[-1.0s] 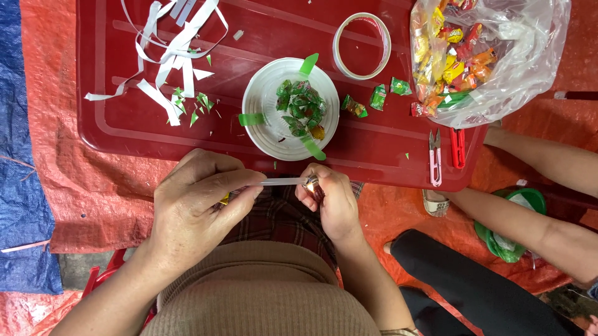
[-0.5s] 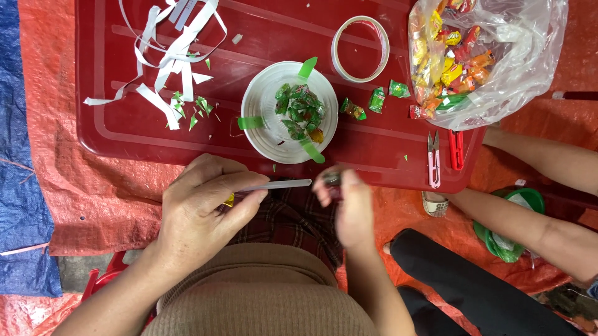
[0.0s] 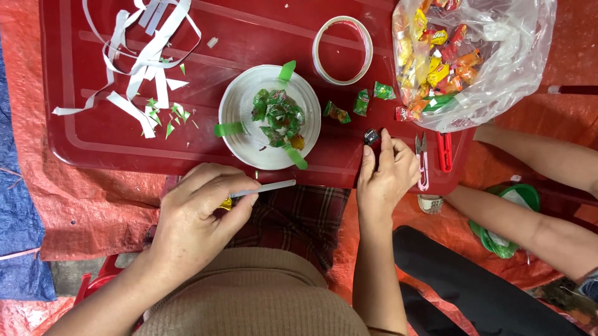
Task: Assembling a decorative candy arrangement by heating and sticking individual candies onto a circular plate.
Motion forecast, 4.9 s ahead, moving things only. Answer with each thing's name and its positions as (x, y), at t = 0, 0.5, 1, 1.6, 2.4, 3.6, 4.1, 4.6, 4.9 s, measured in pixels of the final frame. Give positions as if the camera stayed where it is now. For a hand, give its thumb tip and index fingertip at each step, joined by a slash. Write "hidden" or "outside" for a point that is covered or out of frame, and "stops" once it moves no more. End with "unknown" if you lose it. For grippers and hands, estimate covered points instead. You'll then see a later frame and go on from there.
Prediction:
translucent glue stick: (263, 189) (315, 190) (344, 134) (335, 125) (331, 130) (343, 122) (335, 147) (347, 130) (336, 123)
yellow wrapped candy: (297, 142) (297, 142) (297, 142) (297, 142) (297, 142) (313, 116) (319, 116) (318, 127) (322, 96)
yellow wrapped candy: (225, 203) (292, 218) (197, 119) (237, 124) (246, 118) (249, 119) stops
left hand: (255, 189)/(256, 186) (319, 194)/(316, 191) (231, 127)/(229, 101) (266, 157)/(236, 76) (265, 141)/(242, 66) (267, 142)/(248, 68) stops
right hand: (370, 146)/(385, 132) (318, 182)/(317, 182) (336, 136)/(339, 129) (326, 124)/(332, 117) (322, 129)/(325, 122) (335, 123)/(339, 116) (328, 146)/(332, 139) (339, 132)/(344, 123) (330, 126)/(333, 114)

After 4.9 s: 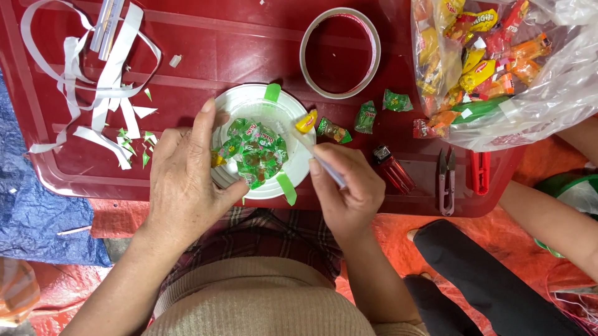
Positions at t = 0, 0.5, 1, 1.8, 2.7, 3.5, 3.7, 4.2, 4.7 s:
translucent glue stick: (320, 159) (318, 192) (352, 187) (345, 173) hidden hidden hidden (365, 187) (365, 187)
yellow wrapped candy: (306, 121) (300, 155) (308, 158) (297, 158) (327, 164) (305, 149) (301, 149) (295, 152) (293, 154)
yellow wrapped candy: (217, 159) (218, 160) (219, 163) (217, 178) (224, 171) (219, 167) stops
left hand: (243, 176)/(203, 105) (245, 177)/(207, 105) (243, 180)/(213, 108) (244, 175)/(208, 153) (246, 176)/(212, 127) (247, 178)/(204, 119) (249, 180)/(209, 123) (250, 179)/(211, 130) (244, 176)/(208, 129)
right hand: (313, 162)/(316, 149) (309, 189)/(313, 184) (357, 187)/(348, 182) (343, 173)/(346, 173) (316, 167)/(318, 159) (304, 152)/(308, 140) (298, 149)/(307, 141) (296, 157)/(300, 145) (294, 158)/(295, 144)

